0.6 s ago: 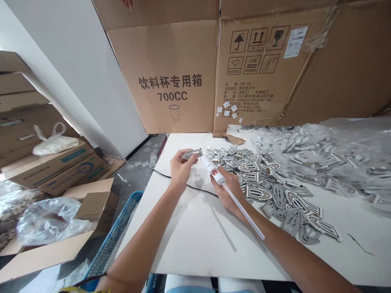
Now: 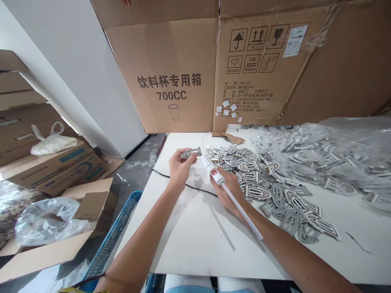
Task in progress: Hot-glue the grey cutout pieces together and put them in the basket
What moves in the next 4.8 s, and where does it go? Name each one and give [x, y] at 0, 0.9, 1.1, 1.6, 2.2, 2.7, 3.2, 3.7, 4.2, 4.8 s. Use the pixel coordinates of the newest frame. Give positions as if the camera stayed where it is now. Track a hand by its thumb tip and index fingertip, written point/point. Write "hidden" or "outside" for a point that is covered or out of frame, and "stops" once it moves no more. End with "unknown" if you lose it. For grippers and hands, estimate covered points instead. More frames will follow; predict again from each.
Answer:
white hot glue gun: [211, 169] [215, 168] [218, 166] [225, 161] [224, 160] [229, 159] [235, 157] [241, 156] [237, 157] [235, 158]
grey cutout piece: [190, 153] [192, 153] [187, 155] [200, 167] hidden hidden hidden [193, 164] hidden hidden
grey cutout piece: hidden hidden hidden hidden hidden [211, 172] [216, 172] [222, 172] [214, 163] [216, 165]
left hand: [199, 153]/[193, 151] [197, 154]/[196, 152] [194, 158]/[188, 152] [198, 173]/[196, 169] [207, 175]/[213, 167] [208, 179]/[207, 173] [212, 185]/[208, 181] [211, 197]/[208, 194] [212, 164]/[210, 161] [214, 164]/[213, 165]
right hand: [214, 179]/[219, 182] [212, 173]/[216, 181] [213, 171]/[216, 179] [219, 166]/[218, 167] [221, 168]/[220, 169] [223, 166]/[222, 168] unknown

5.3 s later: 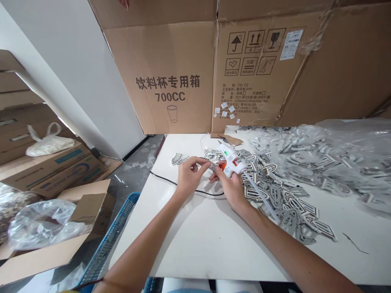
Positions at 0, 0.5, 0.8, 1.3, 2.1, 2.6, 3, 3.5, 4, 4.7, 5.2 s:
white hot glue gun: [232, 160] [232, 160] [231, 160] [229, 161] [212, 168] [213, 168] [213, 168] [214, 167] [215, 166] [212, 169] [209, 170]
grey cutout piece: [211, 165] [210, 166] [209, 166] [208, 162] [189, 153] stops
left hand: [209, 164]/[209, 165] [208, 163]/[207, 167] [208, 162]/[208, 164] [210, 162]/[204, 161] [196, 153]/[188, 155] [197, 153]/[189, 155] [197, 153]/[189, 156] [196, 153]/[189, 155] [192, 155]/[189, 155] [191, 153]/[186, 152] [195, 154]/[191, 152]
right hand: [216, 166]/[219, 164] [215, 166]/[218, 166] [214, 166]/[217, 165] [214, 166]/[214, 166] [207, 172]/[212, 181] [208, 172]/[212, 180] [208, 171]/[210, 179] [208, 169]/[211, 177] [208, 170]/[211, 177] [209, 171]/[214, 181] [208, 174]/[211, 182]

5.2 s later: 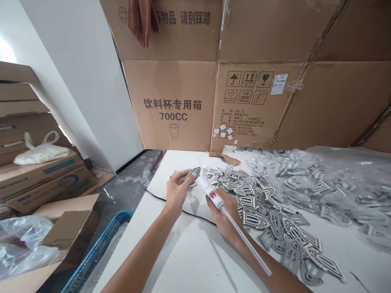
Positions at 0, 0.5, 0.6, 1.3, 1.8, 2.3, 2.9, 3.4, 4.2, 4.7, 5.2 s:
white hot glue gun: [210, 192] [210, 193] [210, 193] [211, 193] [213, 191] [228, 183] [227, 184] [226, 184] [233, 181] [230, 182] [235, 182]
grey cutout piece: [192, 174] [192, 175] [192, 176] [193, 176] [192, 176] [202, 195] [196, 187] stops
grey cutout piece: hidden hidden hidden hidden hidden hidden hidden hidden hidden [216, 197] [211, 187]
left hand: [197, 174]/[193, 171] [199, 175]/[193, 173] [199, 175]/[194, 173] [199, 176]/[194, 173] [191, 177]/[191, 173] [204, 199]/[201, 184] [175, 181]/[172, 178] [175, 181]/[174, 174] [217, 201]/[216, 196] [217, 204]/[217, 198] [209, 188]/[210, 189]
right hand: [209, 196]/[212, 205] [211, 197]/[212, 205] [211, 197]/[212, 205] [211, 197]/[214, 205] [208, 195]/[211, 204] [220, 187]/[221, 196] [220, 187]/[220, 194] [219, 187]/[219, 194] [225, 184]/[224, 187] [222, 185]/[221, 190] [226, 184]/[225, 189]

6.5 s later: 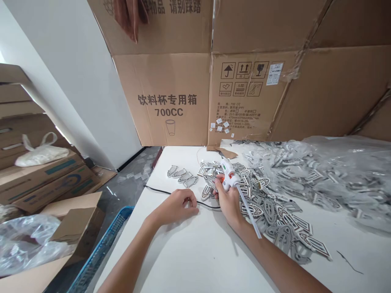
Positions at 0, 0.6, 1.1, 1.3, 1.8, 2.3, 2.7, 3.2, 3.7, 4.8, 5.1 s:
white hot glue gun: [230, 173] [218, 179] [217, 180] [217, 181] [217, 179] [205, 187] [203, 188] [204, 189] [205, 188] [199, 194] [197, 194]
grey cutout piece: [208, 191] [201, 187] [199, 187] [199, 187] [191, 181] [183, 175] [183, 175] [184, 176] [183, 174] [174, 179] [174, 178]
left hand: [198, 209]/[194, 209] [197, 186]/[194, 185] [196, 186]/[193, 186] [196, 187]/[192, 190] [192, 181]/[187, 182] [185, 177]/[179, 179] [186, 177]/[180, 179] [187, 177]/[181, 180] [185, 178]/[179, 179] [179, 177]/[175, 173] [180, 178]/[177, 176]
right hand: [216, 179]/[217, 178] [203, 186]/[205, 181] unknown

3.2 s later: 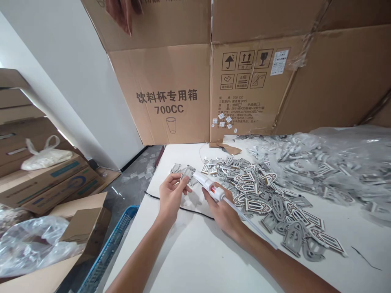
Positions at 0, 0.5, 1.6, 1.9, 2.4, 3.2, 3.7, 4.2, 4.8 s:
white hot glue gun: [209, 186] [210, 185] [204, 192] [202, 192] [201, 193] [201, 193] [202, 194] [218, 184] [219, 178]
grey cutout piece: [188, 173] [187, 172] [177, 177] [177, 176] [178, 178] [179, 178] [179, 177] [179, 177] [198, 181]
left hand: [191, 175]/[184, 178] [189, 176]/[183, 177] [183, 175]/[178, 171] [184, 176]/[180, 174] [185, 176]/[180, 175] [186, 176]/[182, 175] [185, 176]/[181, 174] [188, 177]/[181, 173] [200, 183]/[197, 181]
right hand: [205, 188]/[207, 197] [206, 187]/[206, 194] [204, 195]/[209, 203] [202, 197]/[208, 205] [202, 198]/[207, 205] [205, 200]/[206, 206] [204, 199]/[206, 205] [209, 186]/[215, 195] [214, 180]/[214, 187]

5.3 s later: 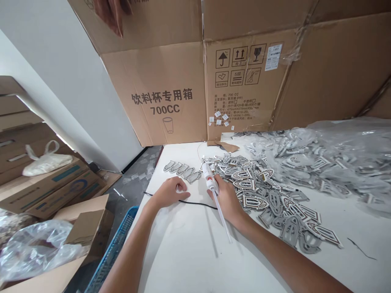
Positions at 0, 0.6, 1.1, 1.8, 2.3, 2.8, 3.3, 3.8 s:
white hot glue gun: [209, 177] [211, 173] [222, 169] [231, 168] [231, 168] [230, 168] [231, 169] hidden
grey cutout piece: hidden hidden [210, 181] [207, 181] [207, 181] [206, 180] [206, 178] [187, 169]
left hand: [189, 194]/[185, 193] [187, 169]/[181, 172] [193, 174]/[189, 175] [204, 182]/[202, 185] [203, 181]/[201, 185] [203, 181]/[200, 185] [206, 180]/[204, 184] [191, 169]/[187, 171]
right hand: [212, 190]/[212, 186] [212, 191]/[214, 184] [214, 176]/[218, 180] [212, 174]/[220, 175] [212, 173]/[219, 174] [211, 174]/[218, 174] [216, 170]/[218, 175] unknown

